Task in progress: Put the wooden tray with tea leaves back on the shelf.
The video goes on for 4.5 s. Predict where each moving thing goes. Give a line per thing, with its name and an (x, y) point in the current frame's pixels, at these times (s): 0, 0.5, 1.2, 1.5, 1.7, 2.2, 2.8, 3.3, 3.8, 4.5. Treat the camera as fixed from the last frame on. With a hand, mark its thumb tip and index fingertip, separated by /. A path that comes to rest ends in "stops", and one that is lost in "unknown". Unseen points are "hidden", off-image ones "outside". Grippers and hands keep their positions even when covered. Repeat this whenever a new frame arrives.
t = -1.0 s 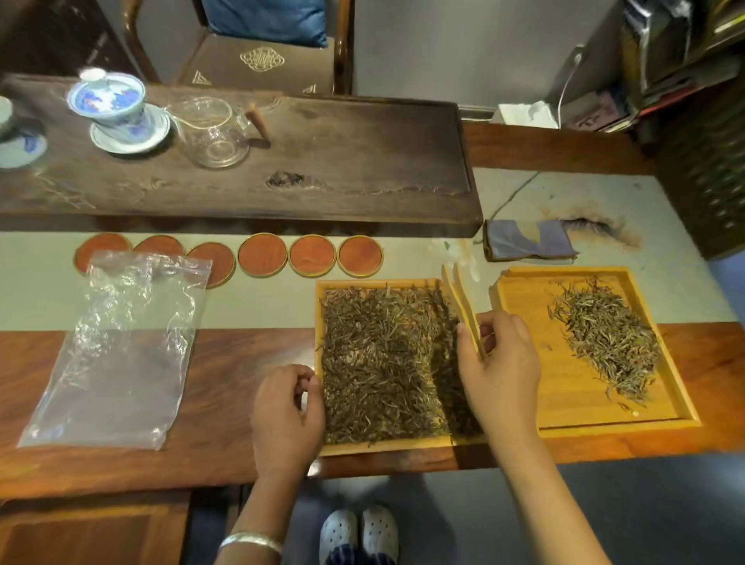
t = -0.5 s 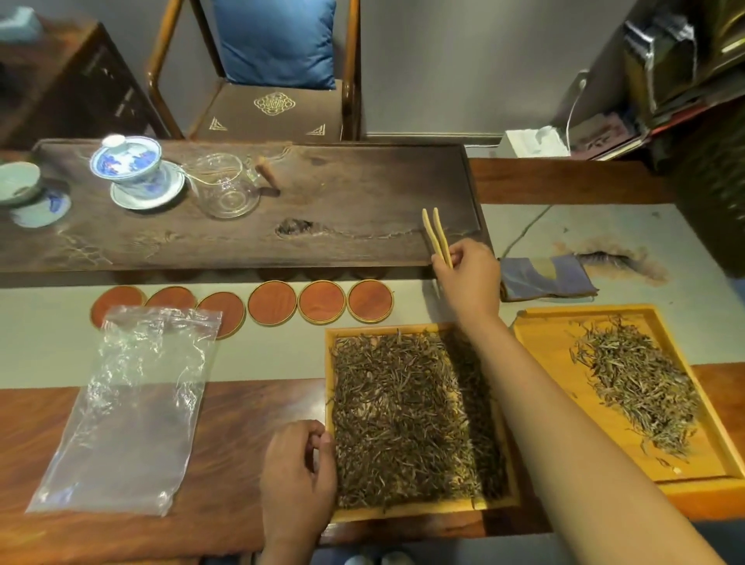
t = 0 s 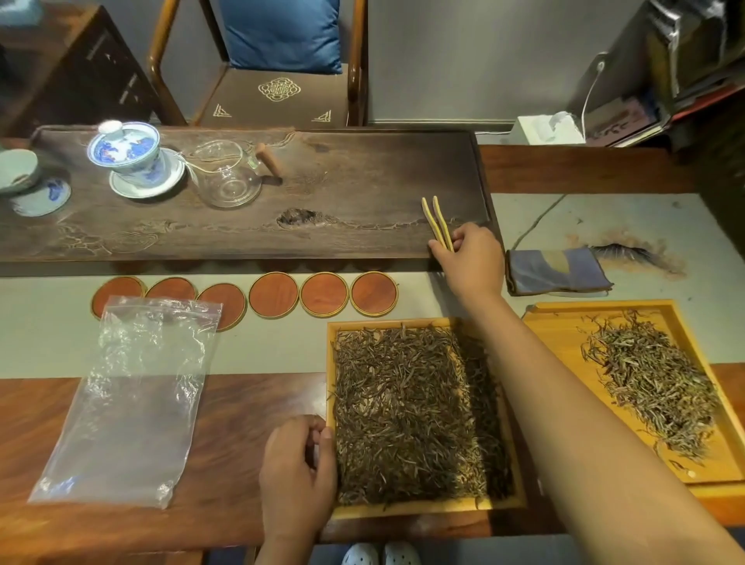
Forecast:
wooden tray full of tea leaves: (419, 414) (419, 414) (412, 416) (413, 422) (394, 383) outside hidden hidden hidden hidden
left hand: (325, 431)/(325, 433) (324, 432)/(325, 434) (322, 432)/(334, 419) (307, 434)/(326, 422) (249, 398)/(266, 386) outside unknown
right hand: (434, 237)/(452, 239) (539, 370)/(535, 362) (503, 413)/(495, 408) (520, 417)/(503, 416) (538, 370)/(519, 369) (322, 136)/(286, 156) unknown

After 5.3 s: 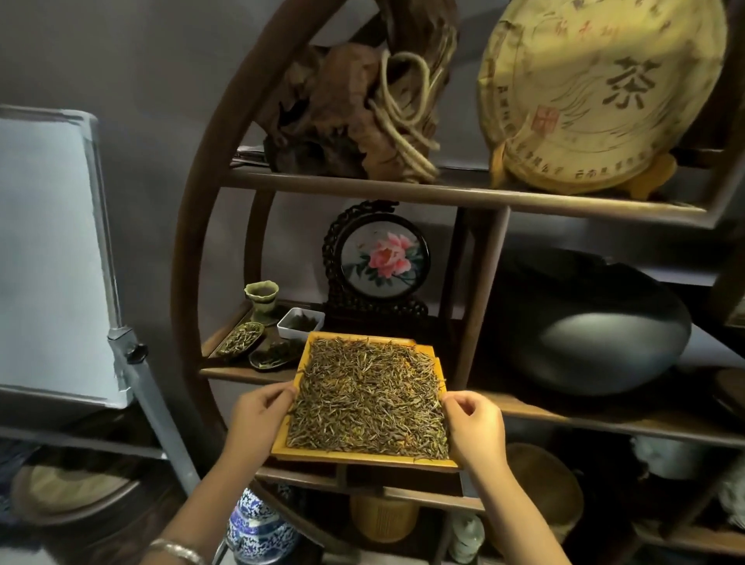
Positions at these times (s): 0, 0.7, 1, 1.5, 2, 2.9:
wooden tray full of tea leaves: (368, 397) (363, 378) (362, 382) (360, 373) (360, 371) (370, 348)
left hand: (292, 389)/(303, 384) (307, 372)/(312, 365) (308, 375)/(314, 369) (299, 362)/(304, 360) (301, 417)/(288, 414) (316, 383)/(308, 386)
right hand: (444, 395)/(439, 397) (422, 381)/(417, 383) (423, 383)/(421, 383) (422, 378)/(419, 379) (395, 437)/(416, 430) (411, 398)/(424, 397)

